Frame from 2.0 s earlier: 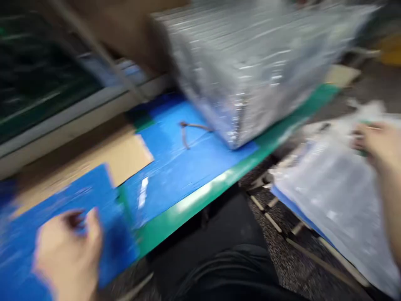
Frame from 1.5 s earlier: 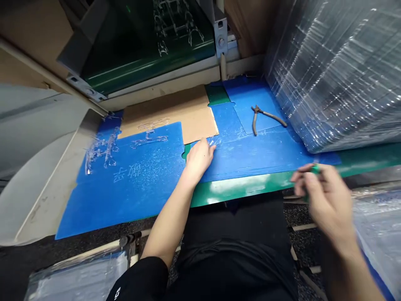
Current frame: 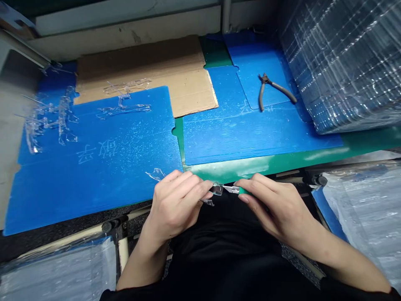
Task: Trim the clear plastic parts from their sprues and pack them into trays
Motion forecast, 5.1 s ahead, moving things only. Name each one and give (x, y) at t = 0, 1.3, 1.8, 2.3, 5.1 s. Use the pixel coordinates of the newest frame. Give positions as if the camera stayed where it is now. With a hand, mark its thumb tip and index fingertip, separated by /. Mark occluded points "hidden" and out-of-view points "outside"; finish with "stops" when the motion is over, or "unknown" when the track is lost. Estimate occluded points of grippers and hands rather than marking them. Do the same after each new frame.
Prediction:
green utility knife: (239, 191) (232, 204) (233, 200) (251, 175) (258, 119)
clear plastic part: (188, 185) (212, 207) (211, 203) (186, 181) hidden
left hand: (209, 190)/(211, 188) (211, 206)/(218, 206) (214, 200)/(224, 205) (169, 178)/(194, 183) (95, 194)/(101, 178)
right hand: (242, 196)/(235, 193) (241, 209)/(224, 187) (238, 207)/(226, 182) (238, 181)/(233, 165) (249, 122)/(254, 129)

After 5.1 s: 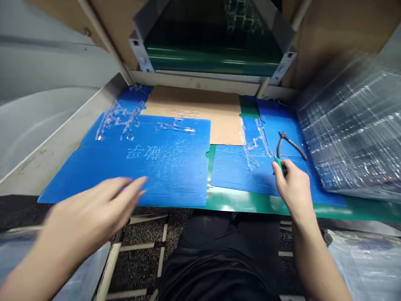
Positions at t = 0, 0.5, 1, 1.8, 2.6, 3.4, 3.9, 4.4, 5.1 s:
green utility knife: (280, 166) (275, 157) (263, 153) stops
gray-handled cutting pliers: (288, 144) (288, 144) (287, 145) (225, 216) (226, 217) (230, 215) (232, 215) (235, 220) (243, 201)
clear plastic part: (246, 145) (244, 143) (196, 159) (208, 184) (210, 187) (218, 186) (221, 189) (228, 189) (235, 177)
clear plastic part: (264, 139) (267, 136) (238, 148) (248, 175) (251, 181) (257, 182) (261, 185) (264, 186) (249, 175)
clear plastic sprue: (254, 144) (256, 140) (219, 159) (229, 185) (231, 189) (236, 189) (238, 189) (243, 193) (237, 172)
left hand: (151, 189)/(159, 177) (246, 151)/(251, 153) (188, 141)/(202, 151) (200, 166)/(214, 179) (204, 167)/(216, 180) (210, 165)/(221, 179) (213, 167)/(225, 180) (218, 169)/(230, 184) (226, 161)/(235, 173)
right hand: (271, 165)/(273, 171) (267, 157)/(273, 159) (282, 147)/(291, 143) (220, 228)/(221, 229) (222, 228)/(220, 229) (226, 228)/(225, 229) (226, 227)/(226, 233) (231, 231)/(232, 238) (238, 211)/(236, 217)

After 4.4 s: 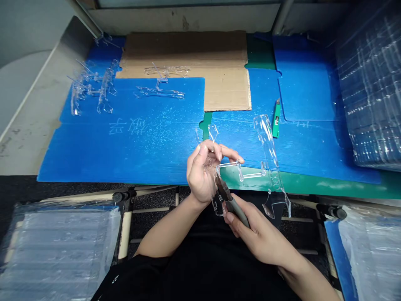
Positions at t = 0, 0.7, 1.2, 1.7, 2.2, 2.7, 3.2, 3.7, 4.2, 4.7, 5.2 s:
gray-handled cutting pliers: (230, 201) (246, 178) (248, 186) (234, 193) (244, 192) (270, 185) (311, 186) (275, 190) (235, 198) (240, 195) (249, 194)
clear plastic part: (214, 170) (230, 151) (226, 164) (212, 178) (215, 160) (192, 144) (191, 132) stops
clear plastic part: (271, 163) (253, 148) (253, 148) (253, 148) (253, 148) (253, 148) (253, 148) (222, 121) (217, 168) (223, 171) (228, 173)
clear plastic sprue: (241, 171) (238, 144) (238, 144) (238, 144) (238, 144) (238, 144) (238, 144) (246, 135) (242, 168) (248, 173) (253, 172)
left hand: (203, 142)/(220, 161) (220, 131)/(233, 146) (224, 131)/(223, 163) (217, 139)/(216, 174) (203, 129)/(219, 156) (204, 132)/(189, 141) (261, 126)/(259, 126) (238, 125)/(215, 136) (219, 162)/(216, 177) (225, 165)/(222, 180) (231, 164)/(228, 181)
right hand: (224, 214)/(225, 220) (235, 191)/(234, 196) (243, 196)/(242, 168) (237, 198)/(236, 168) (240, 196)/(241, 169) (252, 189)/(255, 172) (280, 191)/(284, 177) (260, 202)/(251, 196) (228, 212)/(227, 212) (232, 211)/(230, 215) (238, 211)/(234, 217)

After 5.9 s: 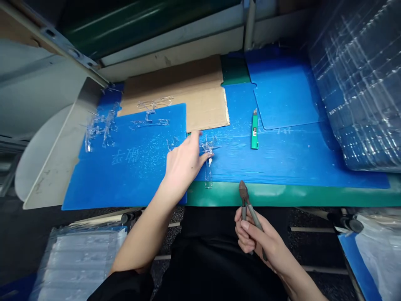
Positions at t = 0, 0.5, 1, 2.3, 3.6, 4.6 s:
green utility knife: (254, 130) (254, 130) (254, 130) (221, 212) (219, 222) (209, 229)
gray-handled cutting pliers: (247, 209) (269, 150) (285, 104) (284, 109) stops
clear plastic part: (209, 162) (208, 162) (208, 162) (188, 176) (176, 205) (200, 221)
clear plastic sprue: (207, 148) (27, 143) hidden hidden hidden hidden
left hand: (209, 152)/(203, 141) (34, 142)/(51, 145) unknown

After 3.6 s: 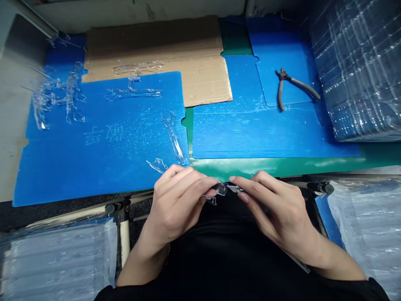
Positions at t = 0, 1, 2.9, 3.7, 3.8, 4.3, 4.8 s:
green utility knife: (241, 191) (235, 196) (276, 178) (240, 196) (240, 196) (260, 175) (263, 171)
clear plastic part: (188, 181) (215, 194) (206, 165) (174, 179) (174, 179) (222, 186) (227, 187)
left hand: (213, 190)/(218, 187) (211, 190)/(222, 203) unknown
right hand: (242, 192)/(230, 179) (243, 202)/(229, 182) (247, 174)/(247, 173) (244, 202)/(235, 189) (244, 202)/(235, 188) (236, 182)/(238, 178) (240, 180)/(241, 182)

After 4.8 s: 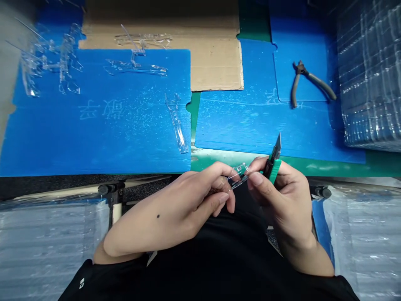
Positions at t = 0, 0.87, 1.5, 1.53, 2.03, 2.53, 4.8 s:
green utility knife: (273, 166) (251, 181) (238, 194) (240, 194) (238, 193) (247, 170) hidden
clear plastic part: (231, 179) (190, 174) (164, 173) (163, 173) (165, 172) (182, 191) hidden
left hand: (224, 198)/(249, 184) (209, 182)/(215, 181) (205, 189)/(203, 179) (205, 189)/(203, 180) (207, 187)/(204, 181) (216, 203)/(213, 197) (244, 180)/(248, 182)
right hand: (248, 172)/(247, 175) (241, 190)/(238, 173) (242, 199)/(233, 182) (242, 199)/(233, 182) (241, 197)/(232, 181) (247, 179)/(239, 165) unknown

